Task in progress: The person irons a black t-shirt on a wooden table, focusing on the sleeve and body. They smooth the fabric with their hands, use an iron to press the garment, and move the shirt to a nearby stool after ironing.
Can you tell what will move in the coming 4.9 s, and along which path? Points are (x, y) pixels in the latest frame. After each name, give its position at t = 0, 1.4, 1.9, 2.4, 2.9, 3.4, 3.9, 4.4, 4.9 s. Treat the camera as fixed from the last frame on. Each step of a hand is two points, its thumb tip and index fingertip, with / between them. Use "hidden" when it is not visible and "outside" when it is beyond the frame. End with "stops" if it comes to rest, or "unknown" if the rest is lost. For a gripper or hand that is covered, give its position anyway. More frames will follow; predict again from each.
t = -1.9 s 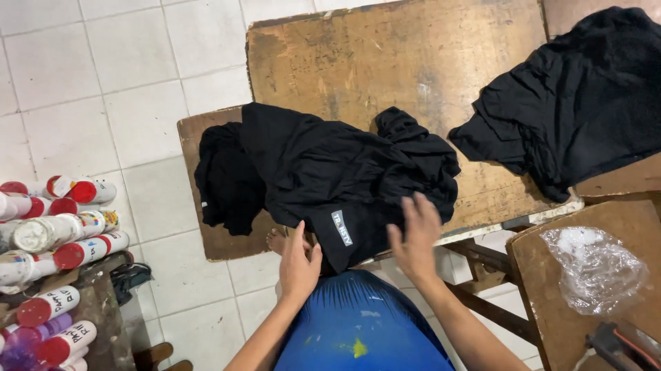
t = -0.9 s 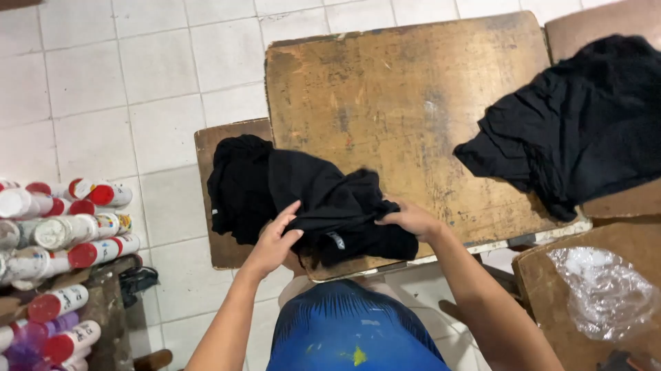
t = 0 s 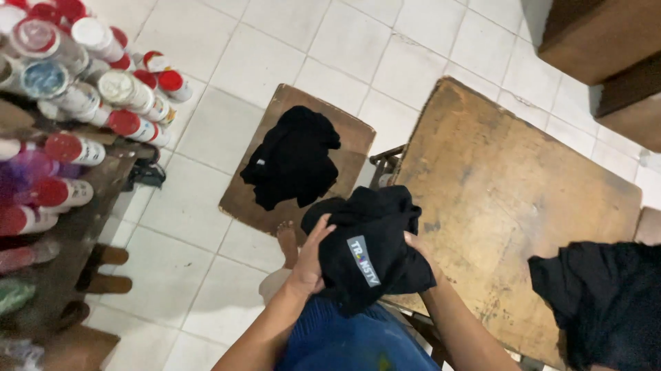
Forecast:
black t-shirt with white logo: (367, 247) (307, 161) stops
plain black t-shirt: (604, 299) (604, 299) (604, 299) (604, 299) (604, 299) (604, 299) (621, 300) outside outside
left hand: (330, 227)/(333, 221) (243, 243)/(238, 241) (361, 270)/(358, 245) (452, 352)/(460, 325) (454, 303)/(461, 275) (483, 315)/(485, 279) unknown
right hand: (394, 198)/(388, 189) (371, 217)/(374, 202) outside/(422, 356) outside outside (648, 310)/(637, 299) (658, 256)/outside outside (589, 341)/(592, 317)

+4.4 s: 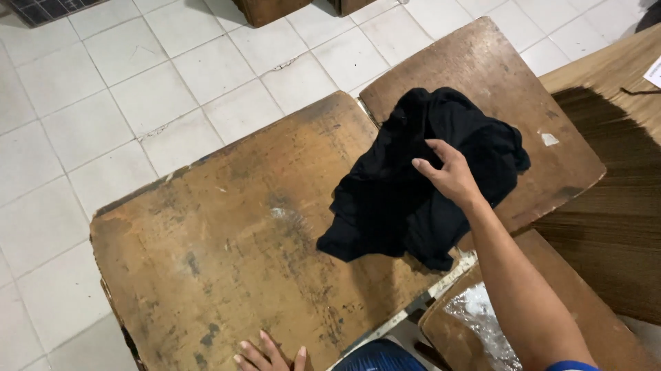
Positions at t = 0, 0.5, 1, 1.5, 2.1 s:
plain black t-shirt: (423, 175) (425, 202) (423, 194) (417, 201) (387, 250)
right hand: (414, 163)/(418, 150) (351, 325)/(336, 299) (351, 282)/(349, 282) (360, 255)/(356, 254) (361, 330)/(340, 310)

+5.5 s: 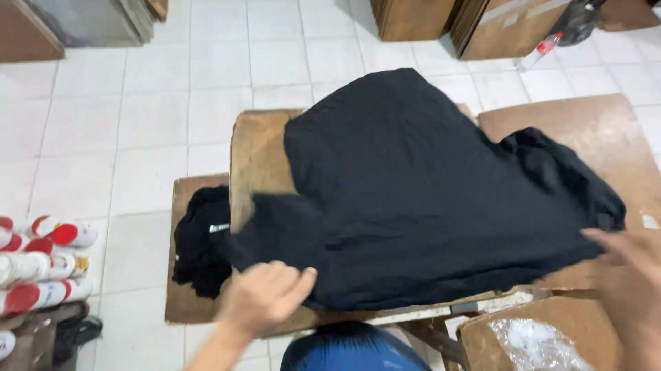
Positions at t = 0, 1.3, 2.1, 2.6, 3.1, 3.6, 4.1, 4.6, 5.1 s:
plain black t-shirt: (398, 196) (370, 192) (369, 189) (375, 185) (374, 178) stops
left hand: (302, 277)/(309, 272) (279, 280)/(281, 280) (279, 278)/(277, 277) (289, 246)/(286, 249) (288, 242)/(281, 234) (283, 236)/(278, 227) (275, 231)/(276, 228) (276, 272)/(266, 260) (328, 264)/(325, 237)
right hand: (610, 259)/(591, 235) (413, 264)/(416, 264) (409, 279)/(421, 276) (331, 231)/(321, 221) (327, 243)/(312, 224) (318, 227)/(318, 218) (307, 238)/(303, 235) (303, 264)/(289, 241) (366, 287)/(353, 280)

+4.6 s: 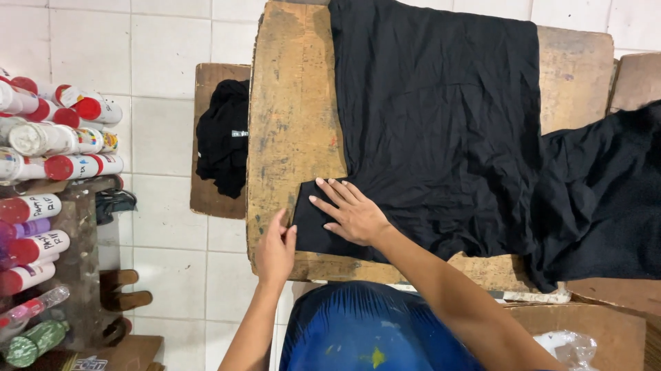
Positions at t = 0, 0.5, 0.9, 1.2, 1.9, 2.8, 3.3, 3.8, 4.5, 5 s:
plain black t-shirt: (436, 132) (435, 131) (432, 134) (428, 138) (419, 145) (426, 148) stops
electric clothes iron: hidden hidden hidden hidden outside outside outside (457, 357) (319, 229) (317, 222)
left hand: (293, 229)/(284, 211) (353, 231)/(355, 200) (354, 271)/(372, 243) (355, 287)/(369, 271) (350, 237)/(344, 198) (358, 302)/(368, 273) (341, 336)/(340, 312) (291, 266)/(278, 236) (285, 243)/(281, 209) (286, 244)/(283, 209)
right hand: (324, 226)/(312, 197) (389, 264)/(376, 253) (394, 265)/(377, 257) (398, 276)/(383, 262) (413, 344)/(411, 326) outside outside (469, 362)/(471, 354) (321, 223)/(322, 244) (315, 218)/(325, 235)

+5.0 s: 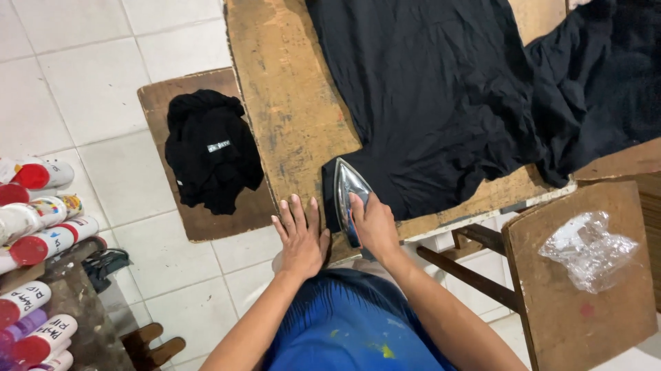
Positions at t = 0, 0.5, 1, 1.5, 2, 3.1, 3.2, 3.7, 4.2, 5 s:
electric clothes iron: (352, 200) (355, 207) (375, 210) (378, 212) (374, 219) (369, 226) (371, 227) (380, 243) (486, 317) (648, 342)
left hand: (328, 232)/(313, 201) (331, 232)/(314, 200) (329, 233)/(313, 201) (330, 233)/(313, 202) (330, 234)/(313, 202) (329, 234)/(313, 202) (329, 234)/(313, 201) (331, 236)/(313, 202) (295, 279)/(266, 266) (380, 283)/(376, 270)
right hand: (355, 196)/(364, 209) (353, 206)/(364, 219) (375, 207)/(386, 220) (383, 206)/(393, 219) (378, 211)/(386, 223) (369, 225)/(382, 234) (372, 224)/(383, 236) (380, 240)/(393, 249) (499, 309)/(484, 319) (643, 353)/(632, 340)

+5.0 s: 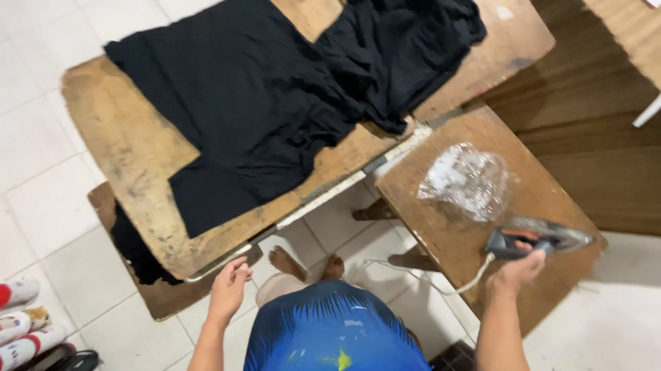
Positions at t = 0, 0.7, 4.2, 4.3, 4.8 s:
plain black t-shirt: (243, 108) (237, 100) hidden outside (322, 102)
electric clothes iron: (532, 240) (513, 245) hidden hidden hidden
left hand: (244, 267)/(247, 259) (177, 216)/(172, 210) unknown
right hand: (540, 255)/(527, 247) (437, 236)/(429, 231) unknown

